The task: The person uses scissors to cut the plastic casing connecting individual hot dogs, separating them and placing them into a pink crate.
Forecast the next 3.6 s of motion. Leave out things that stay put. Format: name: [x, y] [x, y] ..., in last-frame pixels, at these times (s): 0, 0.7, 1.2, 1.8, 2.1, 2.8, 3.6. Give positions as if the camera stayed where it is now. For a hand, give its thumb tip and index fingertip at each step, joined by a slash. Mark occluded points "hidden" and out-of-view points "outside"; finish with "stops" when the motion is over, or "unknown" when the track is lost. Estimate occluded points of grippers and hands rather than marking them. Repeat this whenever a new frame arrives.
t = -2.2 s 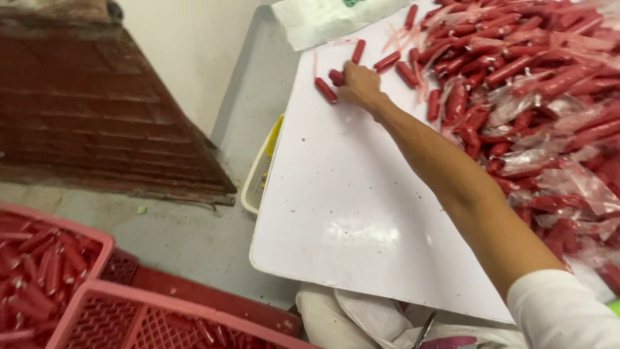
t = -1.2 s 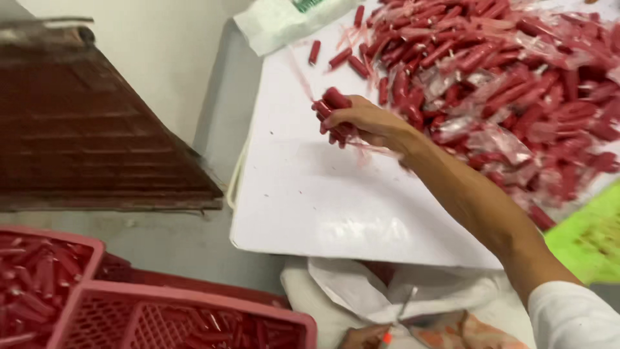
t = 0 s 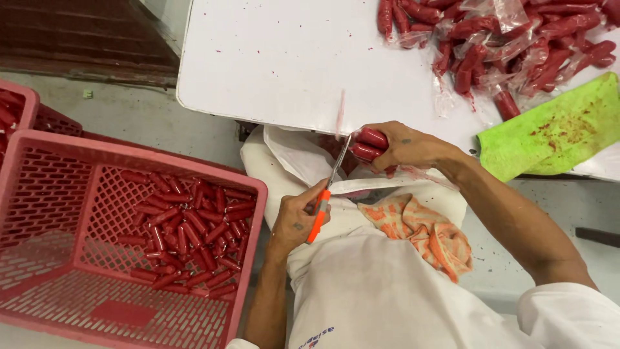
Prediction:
orange-handled scissors: [325, 191] [331, 198] [331, 192] [330, 189] [330, 190] [338, 191] [333, 194]
bunch of red hot dogs: [371, 146] [367, 124] [365, 123] [355, 125] [358, 124] [363, 122] [365, 123]
left hand: [327, 210]/[329, 182] [325, 220]/[334, 191] [327, 215]/[336, 184] [323, 216]/[331, 184] [323, 216]/[334, 183] [333, 218]/[342, 186] [327, 218]/[335, 187]
right hand: [373, 173]/[355, 153] [365, 126]/[341, 110] [363, 119]/[340, 105] [354, 122]/[333, 107] [356, 123]/[337, 114] [359, 117]/[347, 112] [362, 116]/[347, 103]

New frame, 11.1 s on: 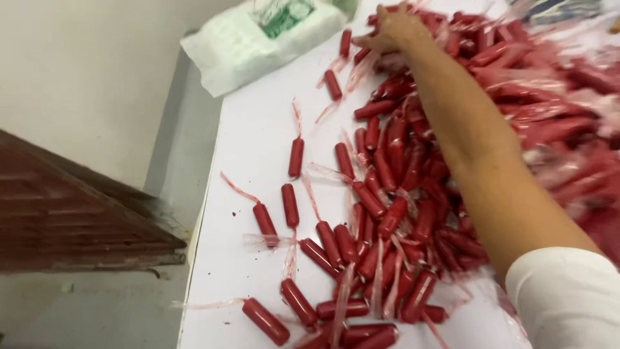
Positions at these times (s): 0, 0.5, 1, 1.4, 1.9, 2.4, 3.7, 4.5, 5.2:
handful of red hot dogs: [380, 47] [361, 51] [303, 165] [324, 229] hidden hidden hidden hidden hidden
bunch of red hot dogs: hidden hidden hidden hidden hidden [460, 236] [445, 213] outside outside
right hand: [351, 40]/[380, 7] [341, 55]/[356, 40] [284, 183]/[306, 170] [313, 239]/[328, 230] [391, 217]/[412, 248] [428, 255]/[444, 253] [428, 219]/[429, 207] outside outside

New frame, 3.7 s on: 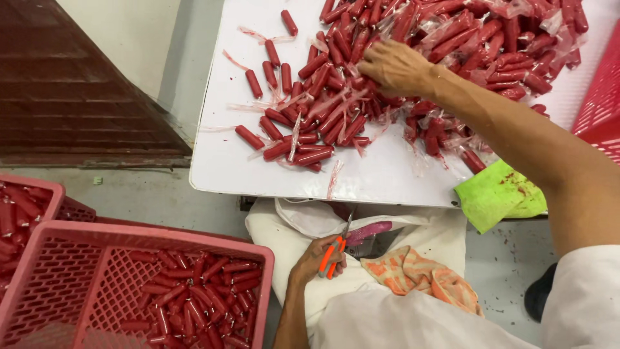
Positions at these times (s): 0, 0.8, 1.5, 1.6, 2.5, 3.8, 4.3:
orange-handled scissors: [342, 239] [327, 263] [320, 278] [319, 277] [328, 268] [338, 265] [328, 266]
bunch of red hot dogs: [378, 76] [386, 133] [373, 246] [370, 236] [368, 230] [360, 232] [349, 226]
left hand: [344, 256]/[352, 242] [325, 287]/[336, 255] [319, 303]/[321, 274] [320, 301]/[322, 272] [326, 287]/[329, 261] [339, 283]/[341, 257] [329, 286]/[331, 258]
right hand: [367, 80]/[368, 72] [375, 147]/[372, 142] [361, 257]/[360, 249] [359, 246]/[358, 237] [365, 243]/[363, 237] [362, 244]/[370, 243] [354, 242]/[333, 229]

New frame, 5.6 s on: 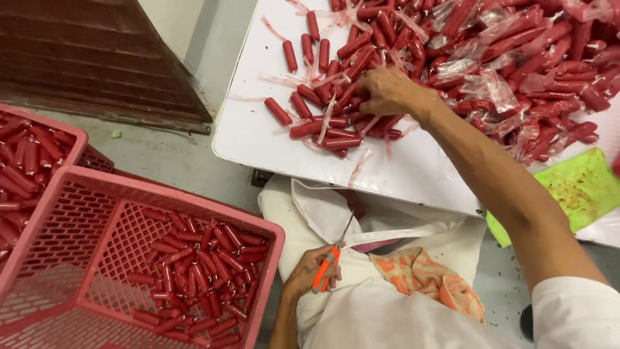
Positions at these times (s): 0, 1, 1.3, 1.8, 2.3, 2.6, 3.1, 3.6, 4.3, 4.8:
orange-handled scissors: [337, 248] [334, 245] [333, 245] [336, 253] [336, 231] [337, 230] [341, 231] [336, 236] [345, 224] [353, 248]
bunch of red hot dogs: [366, 92] [371, 56] [354, 75] [342, 76] [398, 142] [385, 163] [382, 169] [387, 171] [385, 193] [401, 178]
left hand: [337, 273]/[346, 244] [335, 264]/[344, 243] [335, 262]/[343, 242] [334, 277]/[345, 248] [328, 252]/[340, 215] [329, 252]/[340, 220] [328, 252]/[342, 220] [330, 260]/[341, 228] [345, 243]/[349, 215] [346, 272]/[358, 238]
right hand: [355, 109]/[354, 103] [371, 52]/[368, 47] [351, 90]/[349, 92] [340, 96]/[341, 74] [378, 151]/[389, 134] [363, 177]/[373, 156] [365, 180]/[373, 163] [373, 184]/[379, 168] [376, 215]/[379, 197] [376, 179]/[390, 172]

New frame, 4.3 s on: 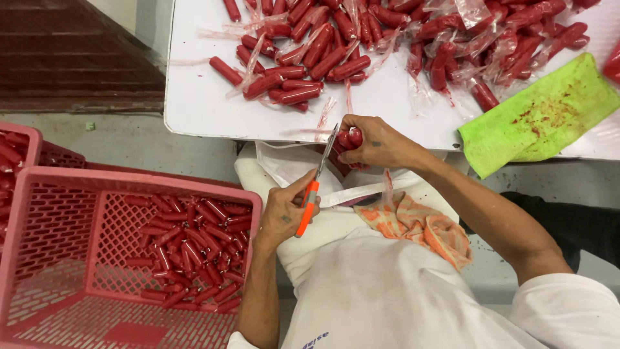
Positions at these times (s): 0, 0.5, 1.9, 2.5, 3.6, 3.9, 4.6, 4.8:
orange-handled scissors: [315, 182] [324, 205] [324, 195] [327, 197] [344, 203] [340, 204] [334, 205] [339, 204]
bunch of red hot dogs: [349, 143] [358, 124] [329, 137] [329, 140] hidden hidden hidden hidden
bunch of red hot dogs: hidden hidden hidden hidden [285, 81] [252, 76] outside [290, 64]
left hand: [317, 202]/[317, 173] [320, 231]/[328, 194] [315, 217]/[323, 189] [320, 217]/[329, 189] [337, 223]/[343, 199] [335, 224]/[340, 198] [330, 215]/[335, 199] [337, 224]/[340, 200]
right hand: [342, 168]/[344, 149] [330, 130]/[345, 120] [310, 145]/[319, 131] [305, 144]/[316, 131] [299, 105]/[290, 87] [251, 86]/[235, 68] [262, 1]/[265, 10] [278, 86]/[293, 87]

